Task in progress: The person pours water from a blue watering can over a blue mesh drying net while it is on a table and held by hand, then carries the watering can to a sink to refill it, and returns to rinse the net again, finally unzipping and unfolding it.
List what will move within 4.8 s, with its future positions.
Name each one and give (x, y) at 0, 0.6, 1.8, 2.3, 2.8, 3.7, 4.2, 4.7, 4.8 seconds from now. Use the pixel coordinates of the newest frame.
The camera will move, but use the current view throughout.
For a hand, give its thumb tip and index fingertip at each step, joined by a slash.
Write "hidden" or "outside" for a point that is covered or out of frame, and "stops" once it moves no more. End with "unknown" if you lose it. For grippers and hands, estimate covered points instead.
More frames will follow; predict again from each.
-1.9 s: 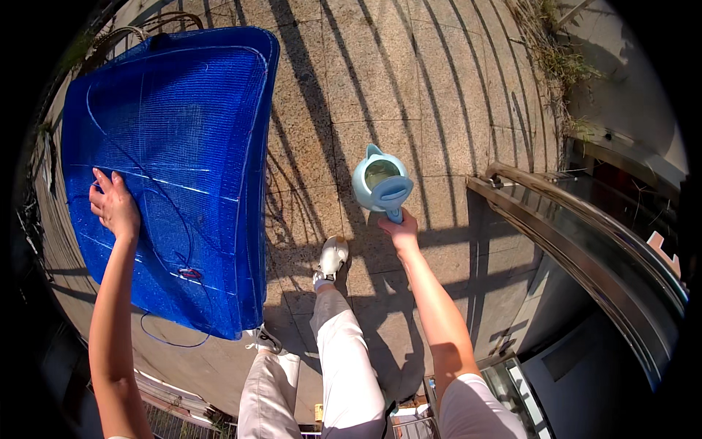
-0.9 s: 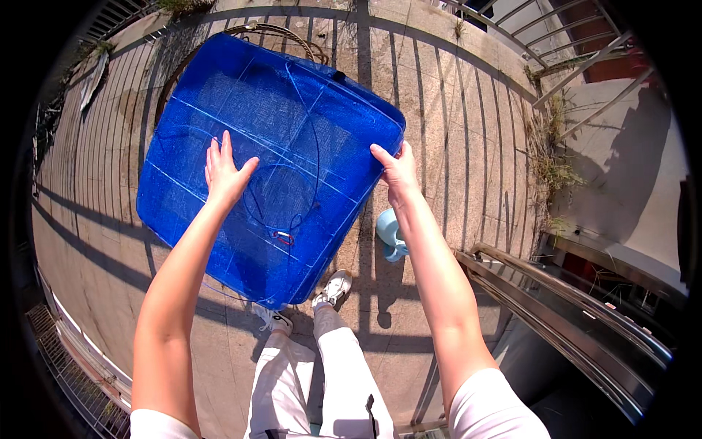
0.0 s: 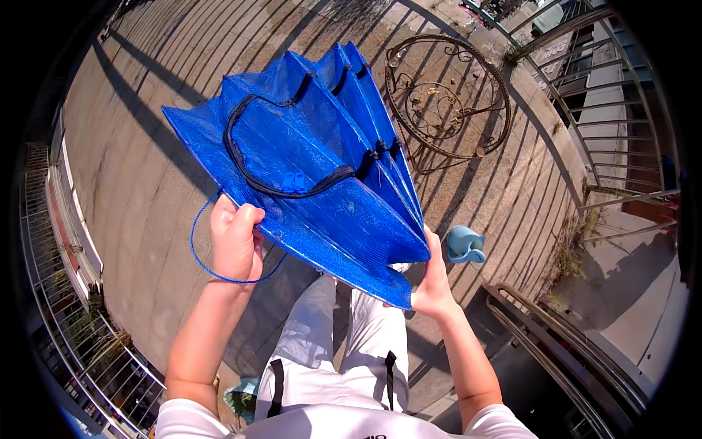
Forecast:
blue mesh drying net: (313, 176) (235, 169) (239, 190) (231, 188) (225, 189) (265, 191) (264, 195) (284, 201) (286, 207)
left hand: (259, 205)/(256, 183) (135, 225)/(141, 178) (117, 215)/(127, 180) (86, 227)/(92, 196) (109, 238)/(124, 198) (129, 231)/(147, 206) (139, 225)/(159, 191) (167, 230)/(173, 218) (169, 236)/(168, 220)
right hand: (382, 294)/(421, 224) (195, 228)/(179, 209) (372, 199)/(371, 198) (420, 194)/(419, 185) (161, 249)/(152, 237) (159, 162)/(160, 157) (180, 191)/(182, 182) (205, 170)/(209, 167) (256, 128)/(257, 126)

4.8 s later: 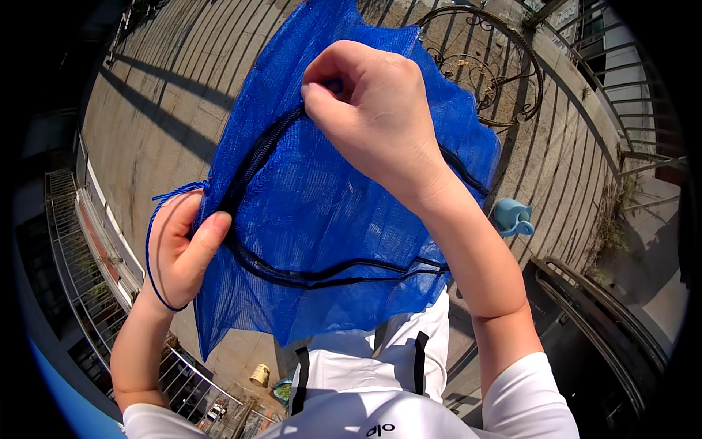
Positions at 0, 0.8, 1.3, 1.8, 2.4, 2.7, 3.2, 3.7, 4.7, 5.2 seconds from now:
blue mesh drying net: (340, 187) (304, 164) (299, 162) (286, 162) (212, 181) (210, 150) (261, 142) (258, 101) (154, 280) (215, 232)
left hand: (223, 218)/(220, 203) (120, 170)/(133, 152) (115, 178)/(128, 167) (126, 147)/(144, 140) (37, 164)/(47, 158) (50, 198)/(63, 186) (256, 230)/(265, 222) (290, 254)/(293, 241) (46, 292)/(63, 272) (132, 279)/(140, 285)
right hand: (315, 92)/(316, 90) (369, 211)/(399, 148) (530, 162)/(525, 156) (365, 248)/(378, 185) (375, 212)/(379, 204) (397, 102)/(398, 108) outside unknown

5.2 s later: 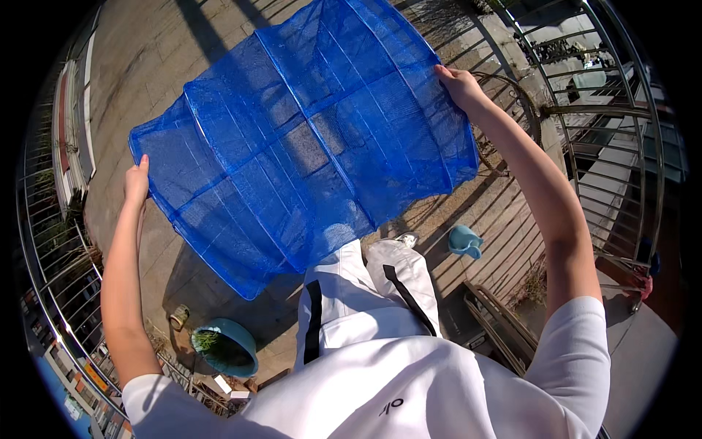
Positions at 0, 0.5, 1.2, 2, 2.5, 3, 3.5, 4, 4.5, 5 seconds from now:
blue mesh drying net: (307, 137) (383, 125) (373, 119) (354, 126) (304, 131) (274, 136) (395, 175) (309, 184) (222, 135) (209, 159)
light blue kettle-style watering can: (464, 240) (464, 240) (464, 240) (464, 240) (464, 240) (468, 243) (487, 234) (371, 131) (325, 152) (223, 111)
left hand: (137, 149)/(137, 161) (214, 127)/(220, 126) (186, 94)/(183, 108) outside/(236, 8) unknown
right hand: (427, 60)/(426, 74) (518, 47)/(510, 57) (497, 94)/(497, 106) (475, 216)/(474, 214) (456, 269)/(458, 269) (461, 251)/(461, 251) (491, 257)/(494, 252) (406, 138)/(421, 128) (324, 148)/(347, 146) (181, 100)/(201, 92)

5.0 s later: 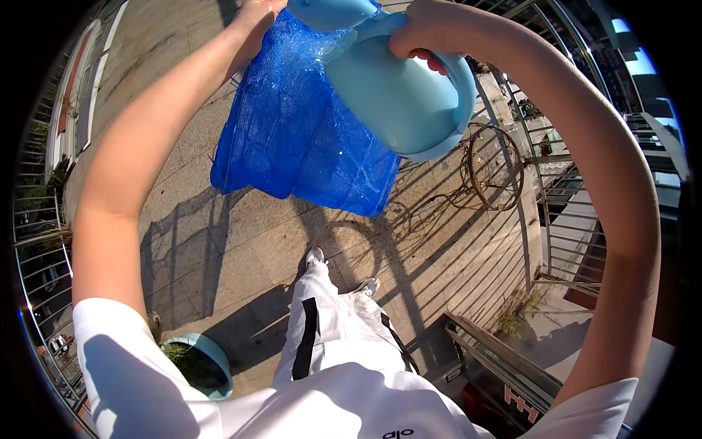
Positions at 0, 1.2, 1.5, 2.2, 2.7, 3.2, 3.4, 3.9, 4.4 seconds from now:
blue mesh drying net: (307, 126) (280, 88) (274, 86) (267, 108) (289, 149) (327, 157) (365, 160) (360, 178) (306, 149)
light blue kettle-style watering can: (393, 82) (443, 102) (451, 140) (419, 152) (426, 107) (453, 136) (438, 134) (419, 144) (440, 224)
right hand: (406, 57)/(423, 62) (448, 69)/(456, 71) (465, 128)/(474, 136) (400, 147)/(402, 156) (416, 134)/(421, 129) (438, 158)/(444, 149) (421, 159)/(429, 151) (396, 166)/(406, 162) (439, 232)/(446, 231)

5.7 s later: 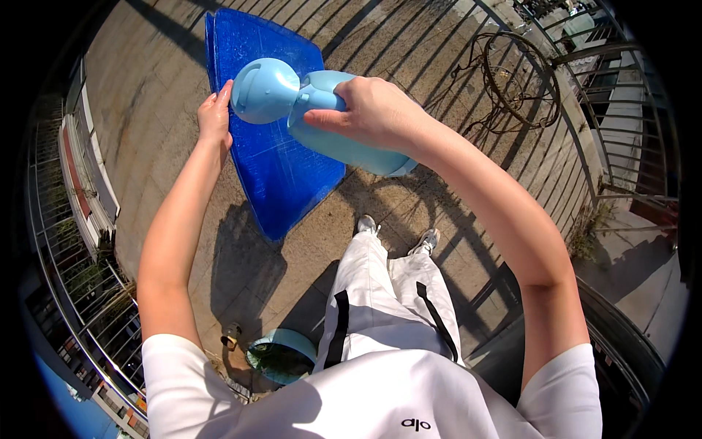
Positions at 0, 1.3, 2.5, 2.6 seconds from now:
blue mesh drying net: (274, 132) (312, 102) (558, 107) (553, 107)
light blue kettle-style watering can: (335, 119) (524, 175) (569, 261) (564, 263)
left hand: (229, 85)/(233, 84) (264, 54)/(269, 43) (538, 125)/(538, 126) (532, 130)/(531, 130)
right hand: (311, 123)/(348, 124) (523, 159)/(527, 177) (573, 267)/(567, 275) (570, 270)/(565, 277)

